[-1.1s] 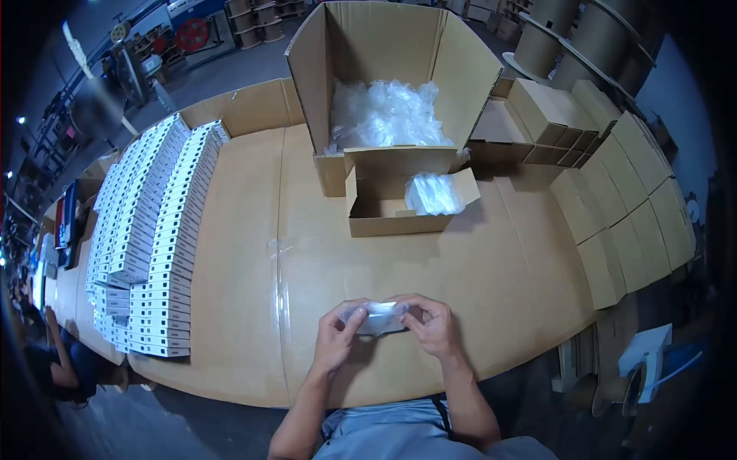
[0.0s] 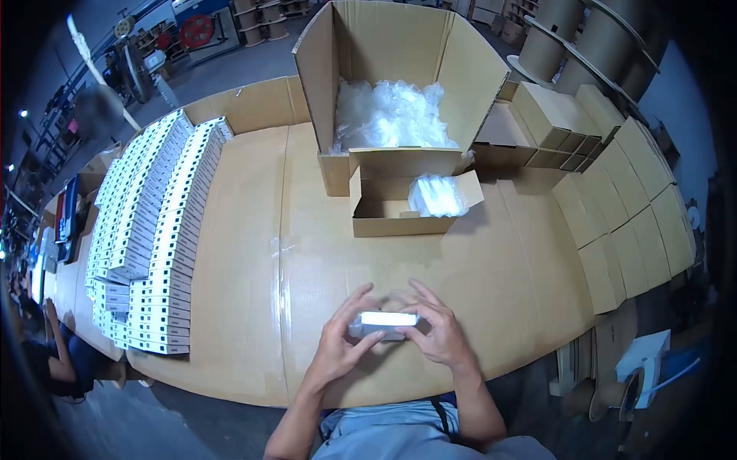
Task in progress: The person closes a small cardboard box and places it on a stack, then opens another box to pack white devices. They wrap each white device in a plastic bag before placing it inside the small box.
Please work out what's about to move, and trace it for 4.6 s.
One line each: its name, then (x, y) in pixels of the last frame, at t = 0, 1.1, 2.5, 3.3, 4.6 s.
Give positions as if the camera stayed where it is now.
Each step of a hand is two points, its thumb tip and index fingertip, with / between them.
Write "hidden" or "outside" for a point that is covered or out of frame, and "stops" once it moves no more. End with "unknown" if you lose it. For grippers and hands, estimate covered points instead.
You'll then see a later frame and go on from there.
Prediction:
white device wrapped in a plastic bag: (386, 323) (425, 190) (413, 200) stops
white square device: hidden hidden (377, 241) (476, 153) (417, 89)
left hand: (376, 325)/(378, 300) (141, 304)/(120, 286) (369, 277)/(360, 250) (396, 72)/(390, 73) (372, 70)/(348, 68)
right hand: (399, 328)/(400, 311) (436, 206)/(440, 195) (380, 258)/(370, 244) (469, 178)/(464, 163) (403, 94)/(407, 100)

